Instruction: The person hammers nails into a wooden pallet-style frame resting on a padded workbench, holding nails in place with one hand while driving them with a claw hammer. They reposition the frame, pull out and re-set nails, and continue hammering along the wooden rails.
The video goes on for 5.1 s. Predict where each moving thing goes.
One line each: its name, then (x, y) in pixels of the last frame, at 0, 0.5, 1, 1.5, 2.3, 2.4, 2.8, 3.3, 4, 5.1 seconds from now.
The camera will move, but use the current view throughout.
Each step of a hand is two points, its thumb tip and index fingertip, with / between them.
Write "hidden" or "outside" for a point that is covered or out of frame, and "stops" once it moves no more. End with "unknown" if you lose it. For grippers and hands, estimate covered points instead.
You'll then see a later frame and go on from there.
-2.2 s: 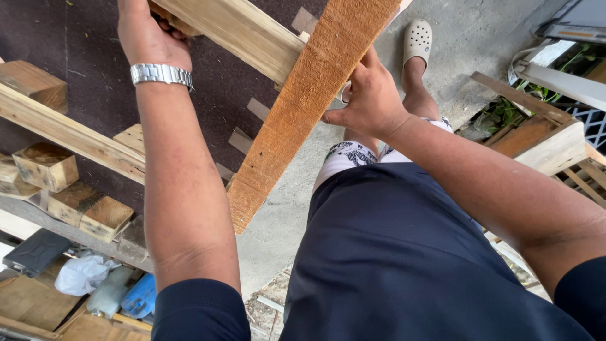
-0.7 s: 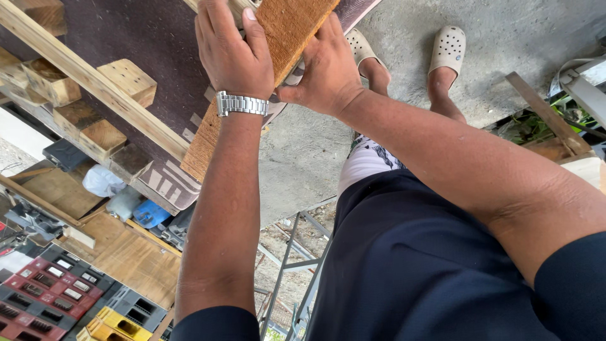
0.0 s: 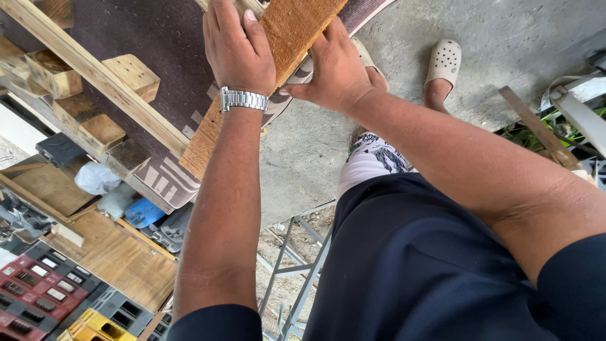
wooden pallet frame: (287, 33) (293, 29) (295, 24) (293, 19) (287, 11) (286, 10) (284, 13) (283, 27) (278, 35) (274, 40)
left hand: (250, 5)/outside (251, 12)/outside (252, 10)/outside (251, 0)/outside outside outside outside (299, 79)/(250, 19) (293, 73)/(245, 15) (293, 71)/(241, 14)
right hand: (291, 92)/(297, 20) (362, 96)/(351, 44) (470, 120)/(474, 93) (486, 119)/(494, 95) (498, 109)/(506, 87) (503, 110)/(513, 87) (519, 112)/(532, 91) (534, 132)/(547, 110) (532, 128)/(541, 107) (538, 131)/(547, 112)

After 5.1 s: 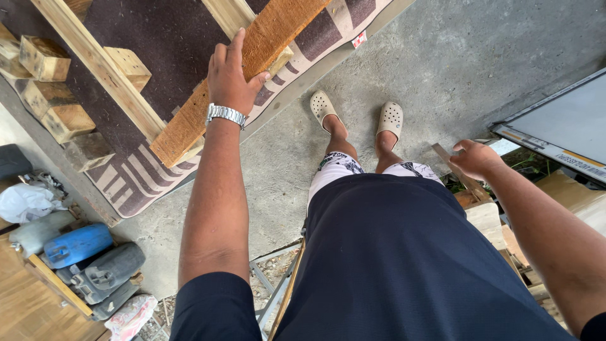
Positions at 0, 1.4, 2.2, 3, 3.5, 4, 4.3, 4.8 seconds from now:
yellow-handled claw hammer: hidden hidden hidden hidden (306, 7) (311, 39) (298, 39) (307, 32)
left hand: (271, 73)/(240, 20) (295, 180)/(297, 177) (235, 67)/(230, 45) (239, 31)/(239, 26) (246, 35)/(247, 34) (255, 39)/(254, 46) (259, 40)/(259, 52) unknown
right hand: (447, 159)/(453, 148) (444, 151)/(449, 137) outside unknown

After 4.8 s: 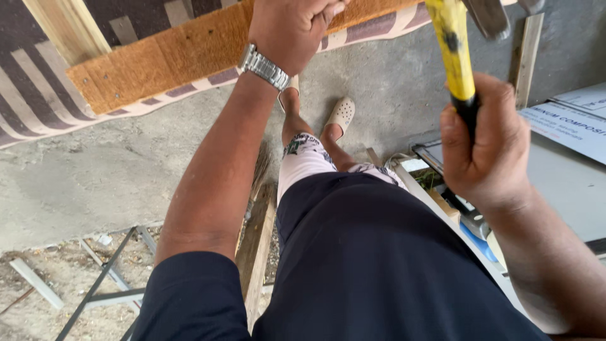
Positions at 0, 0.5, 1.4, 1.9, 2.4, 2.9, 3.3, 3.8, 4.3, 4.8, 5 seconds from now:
yellow-handled claw hammer: (454, 47) (428, 54) (417, 41) (418, 39) (447, 35) (543, 33) (461, 25) outside outside outside outside
right hand: (443, 103)/(454, 80) (431, 104)/(443, 79) (427, 92)/(437, 80) (427, 91)/(435, 80) (446, 99)/(453, 82) (491, 117)/(492, 98) (456, 95)/(460, 82) (524, 94)/(512, 89) outside/(559, 78) (558, 88)/(556, 83) (465, 82)/(474, 80)

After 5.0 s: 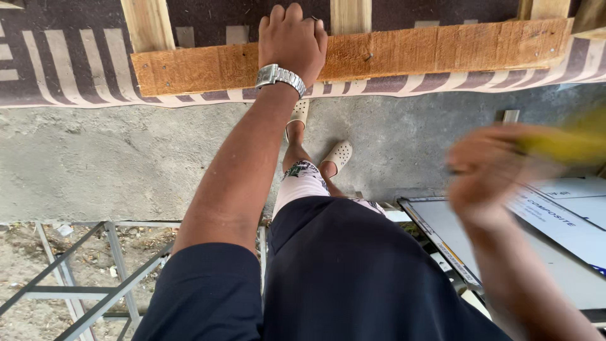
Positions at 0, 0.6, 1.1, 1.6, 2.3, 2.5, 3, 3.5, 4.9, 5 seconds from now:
yellow-handled claw hammer: (566, 146) (395, 104) (410, 91) (417, 109) (404, 174) (391, 184) (381, 179) (360, 175) (369, 102) (371, 98)
bunch of nails: (313, 19) hidden hidden hidden (256, 148) (281, 184) (296, 170) (294, 140) hidden hidden
steel nail: hidden hidden hidden hidden hidden hidden hidden (297, 122) (330, 44) (331, 45)
left hand: (318, 22)/(308, 35) (314, 25)/(301, 41) (322, 17)/(308, 33) (314, 19)/(306, 23) (248, 132)/(249, 122) (278, 184)/(277, 167) (290, 169)/(295, 152) (292, 131)/(301, 124) (327, 43)/(331, 41) (327, 44)/(330, 42)
right hand: (453, 134)/(459, 135) (409, 152)/(416, 149) (416, 145)/(427, 144) (419, 153)/(427, 152) (401, 205)/(405, 210) (393, 213)/(398, 215) (382, 209)/(387, 208) (358, 204)/(363, 205) (346, 157)/(358, 147) (347, 156)/(360, 145)

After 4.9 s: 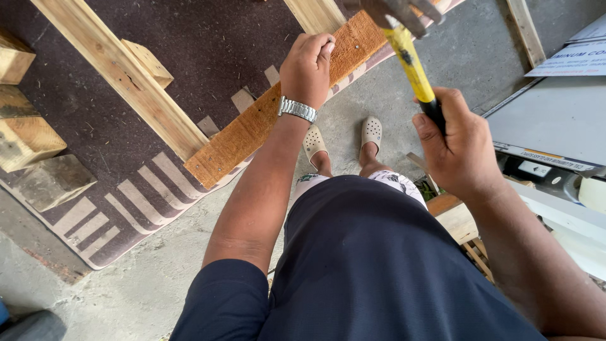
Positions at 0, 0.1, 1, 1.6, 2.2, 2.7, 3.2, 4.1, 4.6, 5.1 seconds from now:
yellow-handled claw hammer: (408, 59) (410, 55) (390, 67) (383, 68) (381, 74) (378, 76) (483, 47) (552, 112) (551, 117) (362, 76)
left hand: (329, 42)/(331, 38) (329, 42)/(331, 39) (331, 44)/(332, 39) (295, 54)/(287, 75) (295, 55)/(288, 75) (295, 56)/(286, 78) (295, 56)/(287, 79) (291, 53)/(287, 73) (288, 51)/(285, 71) (285, 47)/(283, 67)
right hand: (417, 117)/(421, 102) (419, 115)/(423, 99) (401, 112)/(406, 107) (397, 117)/(403, 109) (383, 117)/(378, 126) (379, 117)/(375, 128) (430, 105)/(432, 100) (503, 117)/(464, 116) (441, 95)/(434, 114) (393, 107)/(400, 110)

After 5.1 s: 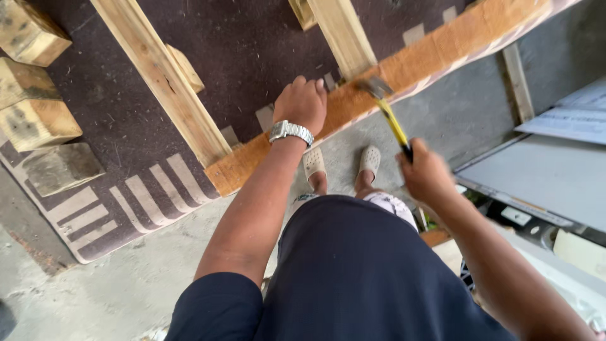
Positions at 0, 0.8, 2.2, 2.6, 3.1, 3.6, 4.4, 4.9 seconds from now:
yellow-handled claw hammer: (391, 117) (414, 151) (421, 146) (428, 144) (409, 141) (468, 131) (423, 139) (405, 136)
left hand: (321, 79)/(314, 95) (293, 81)/(296, 69) (372, 101)/(375, 97) (373, 104)/(377, 100) (373, 105)/(375, 102) (336, 131)/(321, 100) (326, 94)/(315, 77) (322, 93)/(313, 91)
right hand: (417, 150)/(423, 154) (409, 189)/(413, 194) (421, 186)/(424, 184) (427, 177)/(436, 173) (417, 175)/(426, 173) (447, 177)/(449, 174) (420, 169)/(427, 169) (424, 164)/(438, 161)

